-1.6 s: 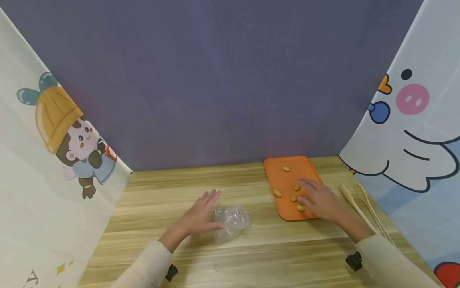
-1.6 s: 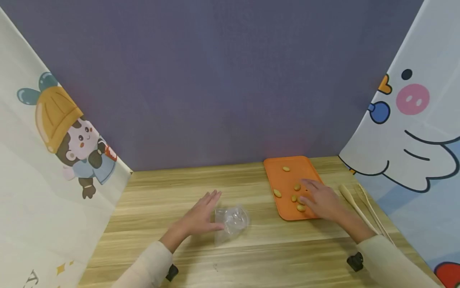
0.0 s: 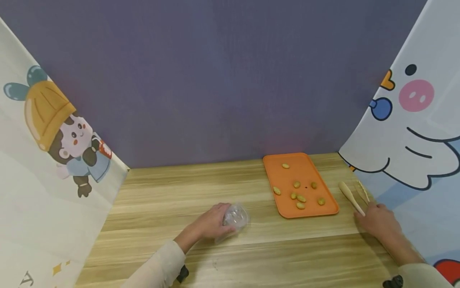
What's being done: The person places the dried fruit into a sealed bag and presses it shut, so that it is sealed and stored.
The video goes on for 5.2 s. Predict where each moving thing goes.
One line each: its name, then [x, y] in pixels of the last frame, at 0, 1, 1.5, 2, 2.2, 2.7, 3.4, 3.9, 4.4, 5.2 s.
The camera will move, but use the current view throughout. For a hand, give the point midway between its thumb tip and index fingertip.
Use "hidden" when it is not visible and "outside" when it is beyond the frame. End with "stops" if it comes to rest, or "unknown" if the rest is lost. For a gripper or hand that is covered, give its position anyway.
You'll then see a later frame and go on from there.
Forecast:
clear plastic zip bag: [236, 218] [236, 215] [232, 206] stops
cream plastic tongs: [362, 206] [364, 206] [363, 190] [350, 185] [348, 188] [341, 195] [340, 196] [339, 195] [336, 190] [322, 186]
left hand: [235, 218] [235, 216] [233, 204] stops
right hand: [369, 214] [375, 217] [372, 198] [359, 192] [357, 195] [351, 202] [348, 203] [348, 202] [345, 197] [331, 193]

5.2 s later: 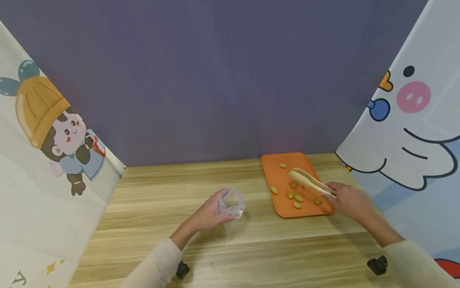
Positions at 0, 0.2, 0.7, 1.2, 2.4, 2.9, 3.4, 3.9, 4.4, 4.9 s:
cream plastic tongs: [320, 186] [315, 185] [302, 187] [288, 191] [278, 197] [286, 191] [293, 189] [298, 191] [301, 194] [301, 197]
right hand: [328, 193] [323, 193] [309, 194] [296, 198] [286, 202] [292, 197] [300, 194] [305, 196] [309, 199] [309, 203]

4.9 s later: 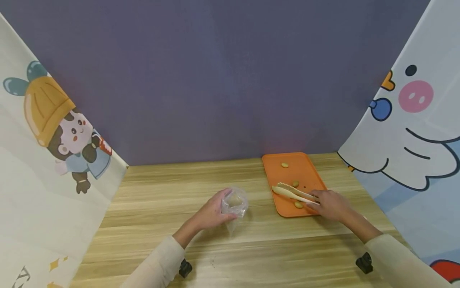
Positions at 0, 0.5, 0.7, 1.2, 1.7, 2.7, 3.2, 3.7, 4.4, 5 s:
cream plastic tongs: [302, 196] [302, 196] [301, 196] [301, 196] [303, 193] [302, 188] [294, 186] [284, 188] [278, 193] [287, 190]
yellow-brown dried fruit: [275, 189] [275, 189] [275, 188] hidden hidden hidden [261, 176] [249, 180] hidden hidden
right hand: [310, 202] [310, 202] [310, 202] [310, 201] [312, 198] [312, 194] [305, 191] [293, 194] [286, 197] [294, 195]

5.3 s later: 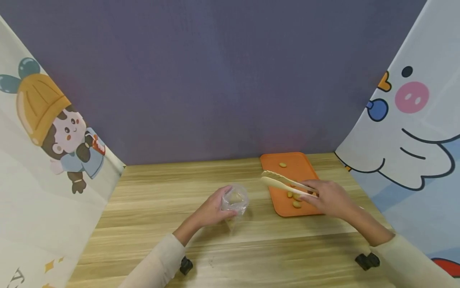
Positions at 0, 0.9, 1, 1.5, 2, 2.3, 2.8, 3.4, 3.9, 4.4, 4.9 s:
cream plastic tongs: [295, 187] [319, 189] [321, 190] [333, 196] [342, 201] [346, 205] [347, 208] [347, 208] [342, 204] [330, 198] [319, 195]
right hand: [303, 193] [326, 196] [328, 197] [339, 203] [351, 208] [356, 212] [358, 217] [358, 216] [352, 212] [340, 205] [328, 200]

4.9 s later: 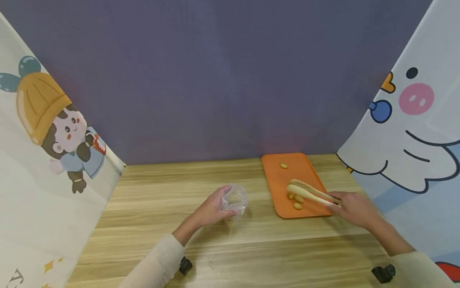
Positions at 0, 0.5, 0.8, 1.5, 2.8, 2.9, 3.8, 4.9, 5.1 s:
cream plastic tongs: [321, 197] [310, 194] [305, 194] [292, 191] [279, 191] [280, 190] [293, 172] [302, 169] [302, 171]
right hand: [330, 202] [319, 201] [312, 199] [300, 197] [286, 195] [287, 194] [303, 177] [311, 176] [311, 176]

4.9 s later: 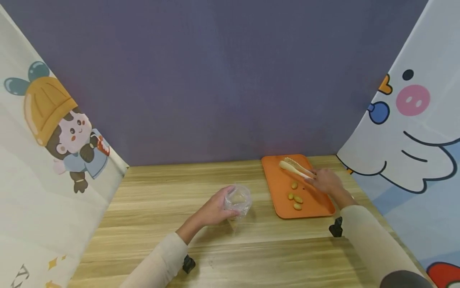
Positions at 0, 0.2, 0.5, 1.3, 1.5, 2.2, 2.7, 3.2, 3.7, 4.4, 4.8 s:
cream plastic tongs: [301, 170] [301, 172] [302, 172] [303, 174] [303, 174] [302, 174] [302, 173] [302, 176] [300, 181] [293, 186] [287, 190]
right hand: [311, 176] [311, 176] [312, 177] [312, 178] [313, 178] [312, 179] [313, 179] [313, 182] [310, 188] [302, 194] [297, 197]

